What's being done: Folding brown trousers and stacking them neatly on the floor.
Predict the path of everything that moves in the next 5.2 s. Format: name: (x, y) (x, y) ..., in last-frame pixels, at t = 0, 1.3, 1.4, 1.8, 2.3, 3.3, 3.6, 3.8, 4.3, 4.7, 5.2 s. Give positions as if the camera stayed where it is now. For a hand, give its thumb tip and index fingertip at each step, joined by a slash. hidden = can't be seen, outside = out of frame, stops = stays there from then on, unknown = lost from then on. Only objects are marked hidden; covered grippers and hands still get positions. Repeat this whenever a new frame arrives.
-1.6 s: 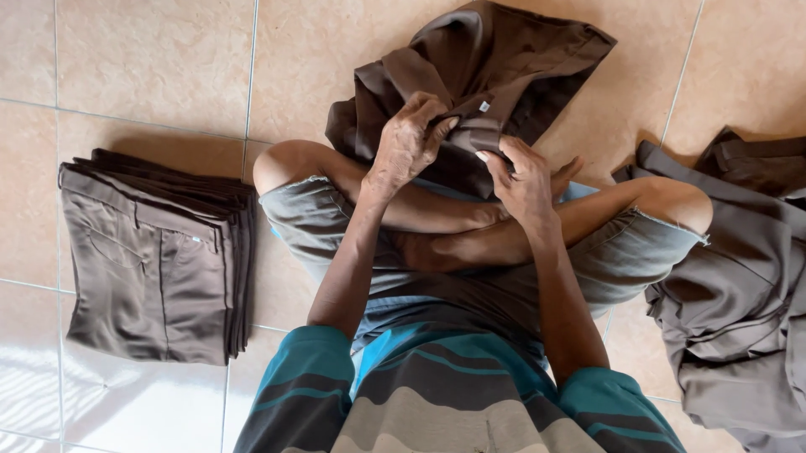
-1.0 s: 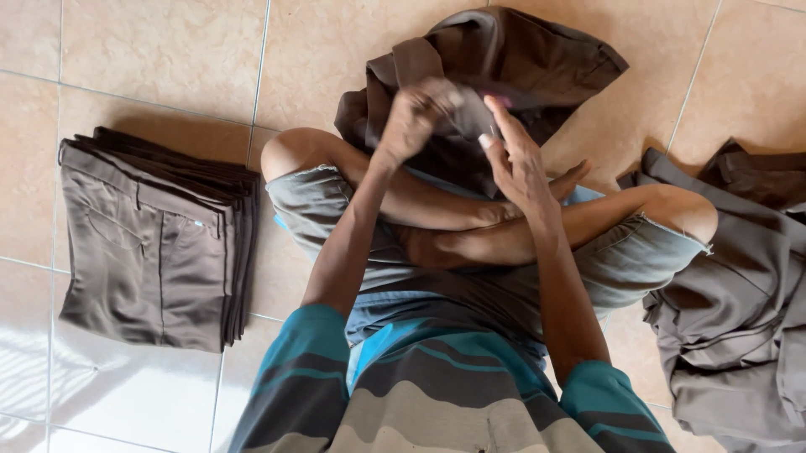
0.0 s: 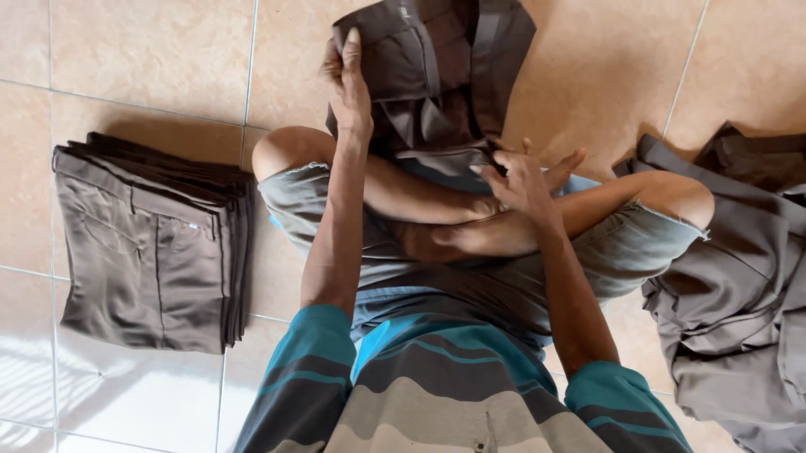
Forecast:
brown trousers: (435, 82) (448, 124) (457, 128) (467, 140) (454, 112) (440, 52) (441, 58) (455, 37) (464, 38) (445, 33) (454, 33)
left hand: (357, 40)/(360, 42) (493, 108)/(508, 98) (497, 118)/(518, 109) (510, 147)/(522, 114) (446, 72)/(420, 65) (306, 63)/(271, 69) (269, 64)/(264, 74) (266, 68)/(259, 71) (269, 68)/(262, 76) (266, 69)/(261, 67) (268, 69)/(261, 66)
right hand: (477, 168)/(493, 172) (520, 100)/(513, 95) (531, 94)/(526, 95) (528, 128)/(528, 111) (428, 176)/(432, 166) (454, 140)/(462, 111) (463, 151)/(466, 154) (567, 126)/(569, 129) (459, 91)/(424, 69) (466, 68)/(444, 67) (500, 70)/(500, 60)

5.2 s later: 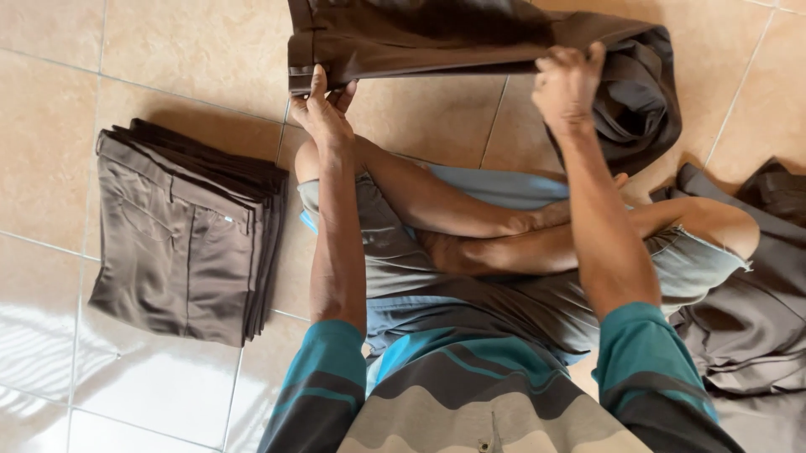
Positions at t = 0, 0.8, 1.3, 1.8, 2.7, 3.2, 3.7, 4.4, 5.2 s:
brown trousers: (504, 44) (499, 73) (492, 62) outside (456, 50) (444, 61) (453, 57) (458, 55) (475, 61)
left hand: (317, 67)/(309, 64) (519, 119)/(532, 64) outside/(376, 7) unknown
right hand: (543, 84)/(544, 74) (548, 97)/(544, 93) (568, 100)/(594, 104) (768, 69)/(753, 20) (560, 147)/(558, 133) (565, 139)/(566, 124) (613, 105)/(623, 106) (595, 120)/(595, 123) (630, 130)/(633, 139)

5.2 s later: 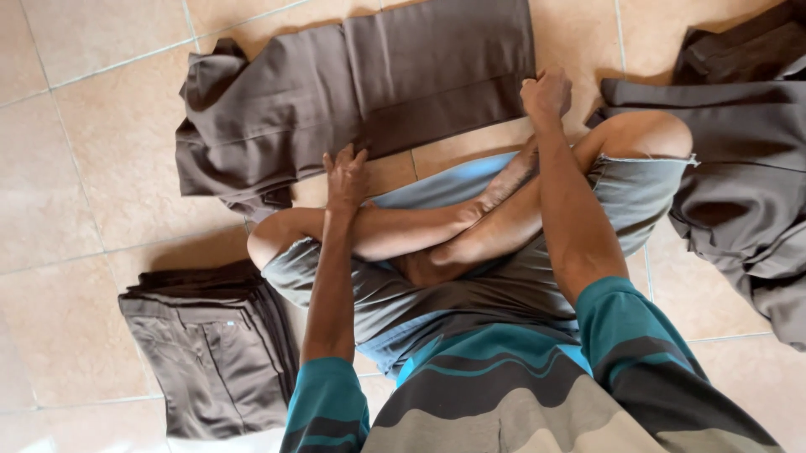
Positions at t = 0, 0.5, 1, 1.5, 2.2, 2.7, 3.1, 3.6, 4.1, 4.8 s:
brown trousers: (359, 101) (362, 98) (360, 102) (355, 99) (355, 97) (321, 108) (359, 89) (361, 96) (358, 90) (331, 106)
left hand: (362, 168)/(364, 155) (389, 154)/(395, 155) (394, 161)/(398, 158) (398, 168)/(397, 159) (399, 165)/(403, 146) (406, 168)/(406, 146) (406, 169)/(405, 150) (397, 155)/(400, 154) (404, 154)/(406, 145) (400, 124)/(394, 121)
right hand: (529, 82)/(535, 89) (540, 64)/(541, 84) (518, 80)/(525, 75) (476, 68)/(504, 31) (507, 50)/(528, 77) (465, 79)/(478, 70) (524, 70)/(541, 55) (505, 78)/(515, 65) (498, 86)/(499, 82) (476, 88)/(482, 84)

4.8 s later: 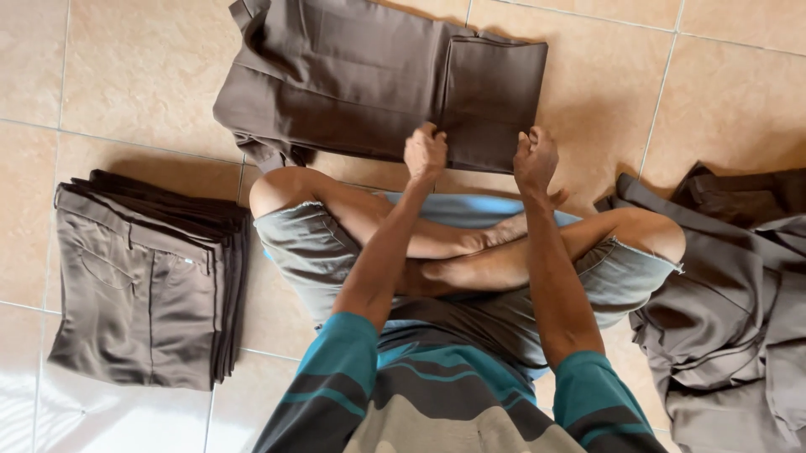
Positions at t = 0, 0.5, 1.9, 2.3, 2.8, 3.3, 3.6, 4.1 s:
brown trousers: (384, 88) (364, 85) (399, 92) (408, 91) (415, 91) (426, 94) (432, 88) (424, 93)
left hand: (439, 133)/(434, 128) (374, 137)/(367, 134) (328, 130)/(316, 146) (267, 114)/(293, 137) (308, 117)/(302, 145) (293, 106)/(310, 119) (307, 73)/(315, 78) (277, 100)/(295, 132)
right hand: (524, 131)/(529, 131) (492, 137)/(501, 148) (542, 132)/(551, 134) (470, 161)/(495, 128) (556, 138)/(575, 141) (501, 136)/(523, 108) (466, 158)/(487, 122) (466, 162)/(486, 124)

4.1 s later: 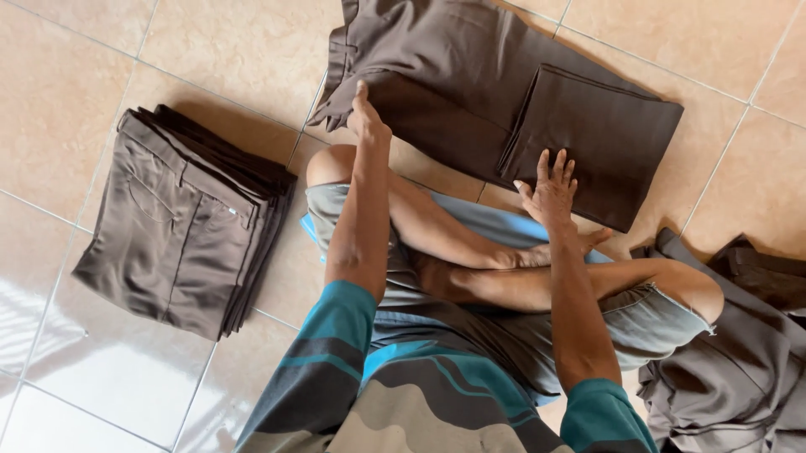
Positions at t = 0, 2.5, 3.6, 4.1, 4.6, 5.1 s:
brown trousers: (497, 107) (497, 105) (485, 104) (482, 101) (461, 97) (506, 114)
left hand: (360, 79)/(362, 114) (505, 142)/(490, 133) (501, 146)/(495, 145) (531, 172)/(526, 161) (495, 157)/(501, 150) (448, 119)/(426, 112)
right hand: (518, 183)/(546, 151) (525, 185)/(555, 154) (650, 177)/(660, 183) (602, 58)/(607, 61) (532, 143)/(548, 153) (590, 161)/(586, 177)

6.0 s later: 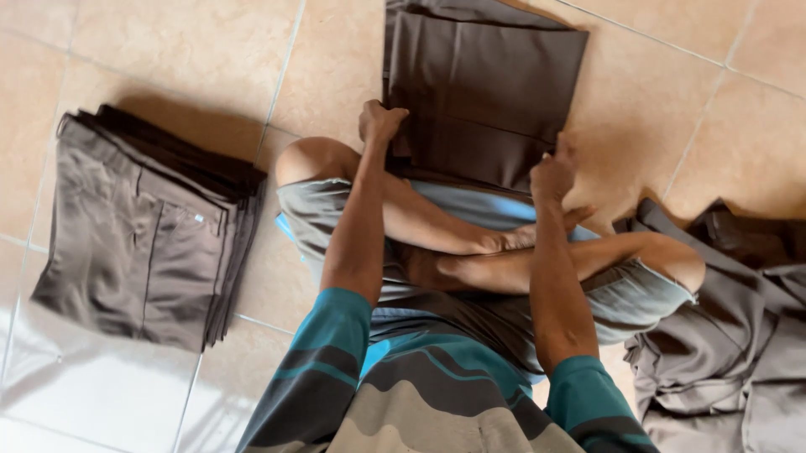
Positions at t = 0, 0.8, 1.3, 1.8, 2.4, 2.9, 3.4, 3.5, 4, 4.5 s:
brown trousers: (481, 98) (495, 55) (468, 77) (501, 86) (507, 84) (506, 83) (487, 80) (482, 83) (487, 82) (490, 84)
left hand: (407, 111)/(384, 108) (507, 112)/(515, 102) (406, 123)/(377, 111) (401, 102)/(381, 93) (404, 73)/(409, 45) (416, 82)/(403, 57) (392, 114)/(380, 92) (385, 115)/(367, 91) (406, 125)/(384, 115) (408, 111)/(388, 108)
right hand: (548, 145)/(564, 138) (600, 90)/(552, 75) (472, 143)/(490, 151) (548, 156)/(563, 156) (443, 194)/(442, 170) (445, 197)/(446, 177) (501, 172)/(505, 160) (535, 151)/(546, 145) (566, 140)/(572, 140) (572, 134)/(575, 139)

